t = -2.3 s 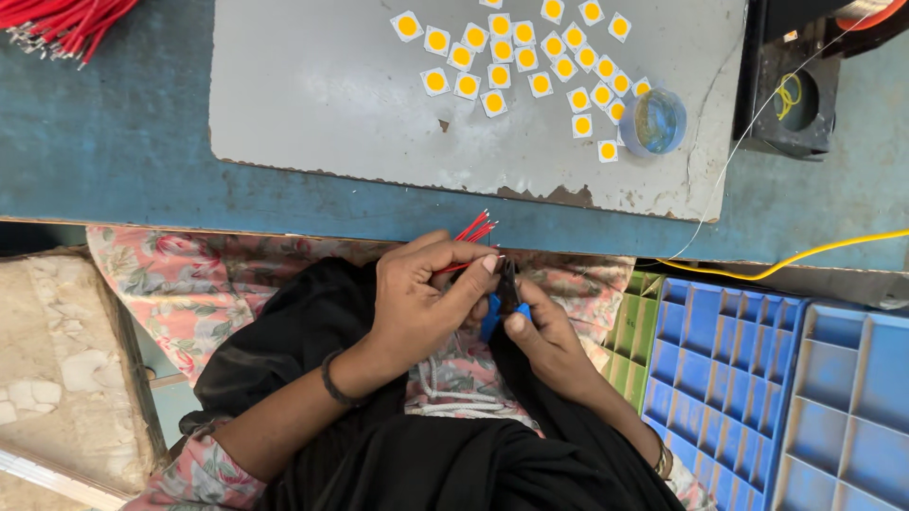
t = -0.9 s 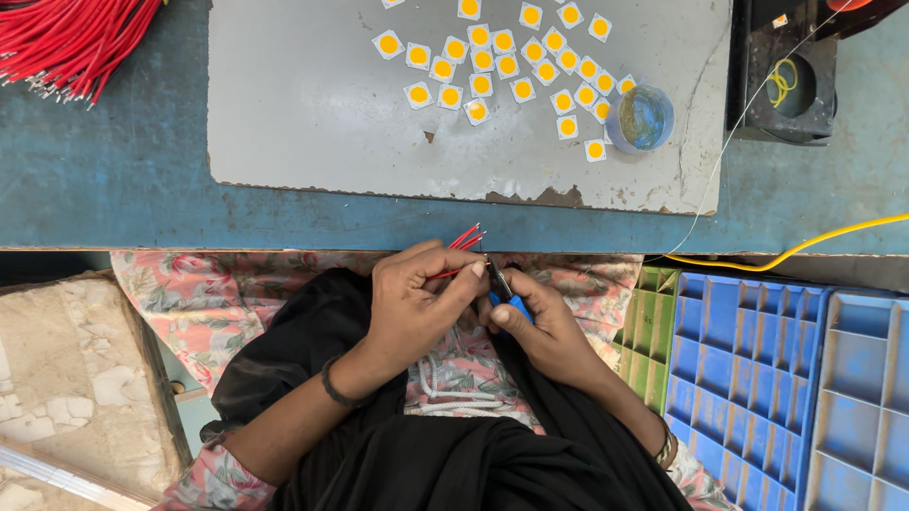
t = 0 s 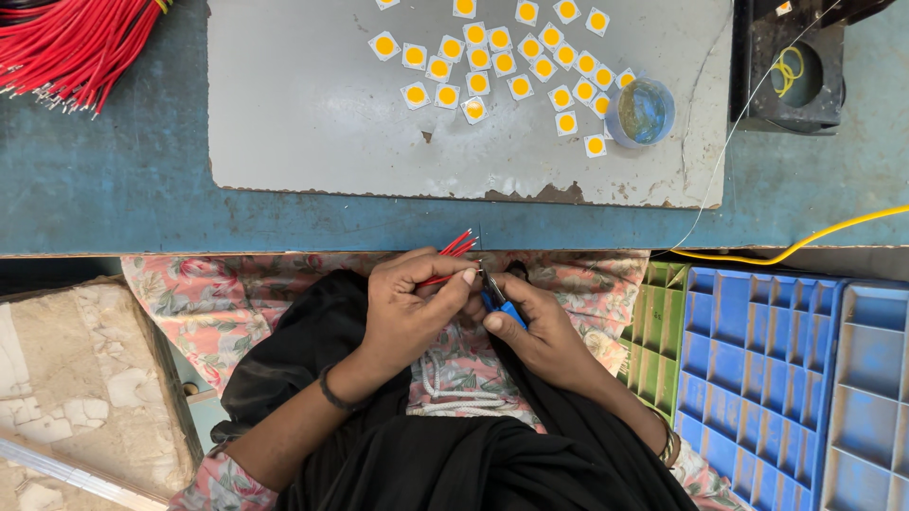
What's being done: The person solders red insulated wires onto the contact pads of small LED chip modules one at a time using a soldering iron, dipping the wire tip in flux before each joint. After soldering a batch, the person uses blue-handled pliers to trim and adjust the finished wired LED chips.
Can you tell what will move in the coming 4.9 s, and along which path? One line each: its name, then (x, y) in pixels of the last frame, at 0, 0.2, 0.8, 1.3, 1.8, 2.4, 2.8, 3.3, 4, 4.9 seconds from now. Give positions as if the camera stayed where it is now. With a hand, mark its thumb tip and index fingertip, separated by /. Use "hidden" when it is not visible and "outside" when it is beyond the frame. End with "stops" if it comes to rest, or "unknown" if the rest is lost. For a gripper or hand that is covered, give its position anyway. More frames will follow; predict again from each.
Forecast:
blue-handled pliers: (497, 298) (498, 297) (495, 297) (516, 291) (513, 295) (505, 300) stops
small bunch of red wires: (449, 254) (450, 253) (448, 253) (454, 265) (450, 264) (454, 272) (454, 274) (456, 273) (456, 273) (463, 278)
left hand: (467, 274)/(473, 270) (467, 272)/(472, 271) (466, 273)/(472, 273) (468, 291)/(471, 287) (461, 288)/(468, 288) (466, 296)/(469, 296) (465, 298)/(470, 299) (467, 299)/(470, 298) (465, 296)/(469, 298) (477, 306)/(478, 298)
right hand: (487, 318)/(471, 287) (486, 318)/(471, 286) (482, 318)/(472, 285) (509, 304)/(493, 285) (502, 308)/(482, 287) (497, 315)/(480, 305) (496, 316)/(482, 301) (494, 315)/(483, 305) (493, 316)/(487, 306) (502, 317)/(485, 306)

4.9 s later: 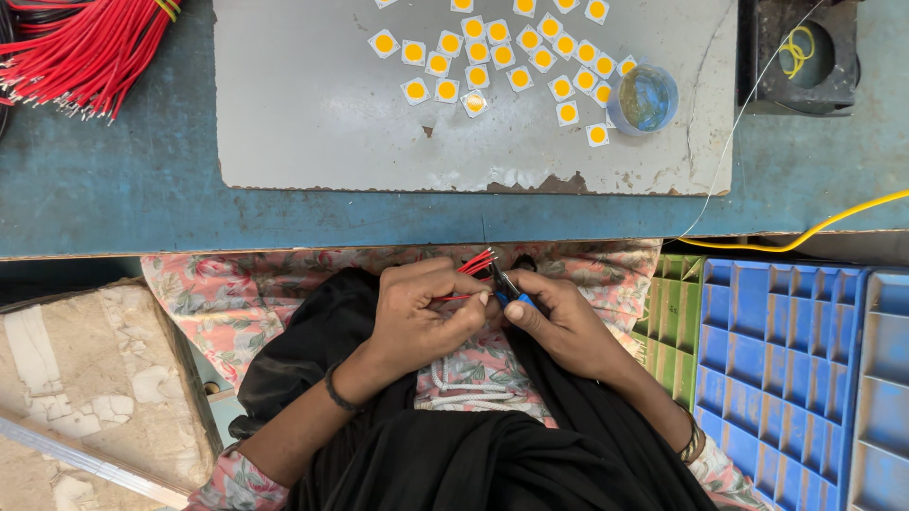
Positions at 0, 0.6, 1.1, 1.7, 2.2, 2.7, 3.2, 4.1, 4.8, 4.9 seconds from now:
blue-handled pliers: (511, 294) (512, 294) (512, 294) (512, 294) (516, 292) (514, 292) (530, 297) stops
small bunch of red wires: (466, 270) (467, 270) (467, 270) (467, 270) (459, 267) (465, 274) (479, 295) stops
left hand: (480, 297)/(481, 289) (479, 297)/(481, 289) (478, 295)/(481, 287) (477, 298)/(482, 289) (466, 293)/(468, 293) (468, 302)/(471, 302) (485, 318)/(487, 314) (481, 323)/(483, 316) stops
right hand: (506, 307)/(490, 298) (507, 307)/(492, 300) (508, 305)/(495, 307) (505, 306)/(491, 303) (520, 301)/(489, 287) (515, 302)/(487, 290) (530, 315)/(504, 294) (522, 321)/(500, 294) stops

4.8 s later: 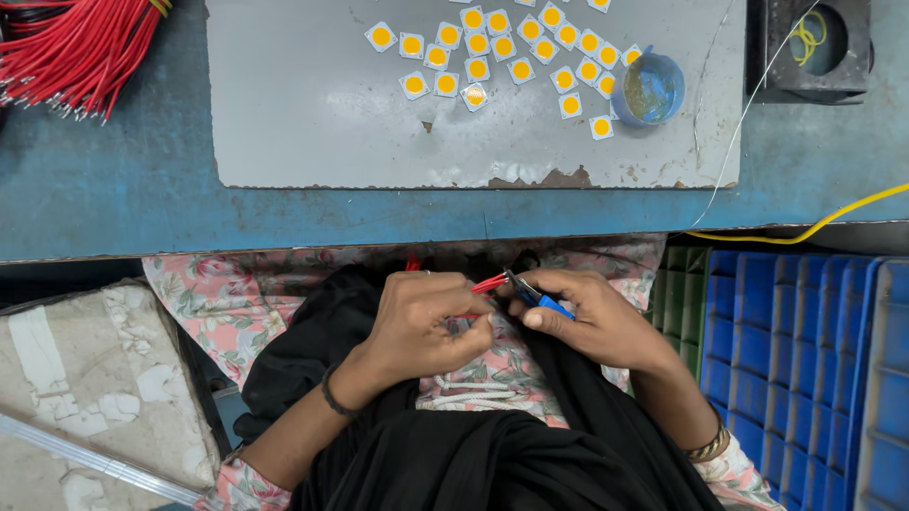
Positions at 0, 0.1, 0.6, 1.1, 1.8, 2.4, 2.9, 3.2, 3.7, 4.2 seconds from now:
blue-handled pliers: (534, 297) (536, 296) (537, 294) (551, 279) (544, 276) (544, 281) outside outside outside outside
small bunch of red wires: (479, 288) (478, 287) (478, 286) (477, 285) (462, 273) (468, 278) (448, 282) (431, 282) (469, 243) (490, 238)
left hand: (481, 319)/(480, 315) (481, 317)/(479, 314) (481, 315)/(479, 314) (478, 317)/(480, 316) (466, 303)/(470, 301) (476, 306)/(479, 306) (434, 286)/(444, 264) (404, 286)/(438, 283) (453, 256)/(480, 267) (476, 257)/(498, 245)
right hand: (522, 317)/(507, 289) (523, 318)/(509, 288) (523, 314)/(508, 288) (532, 301)/(521, 273) (523, 298)/(516, 273) (524, 305)/(517, 282) outside unknown

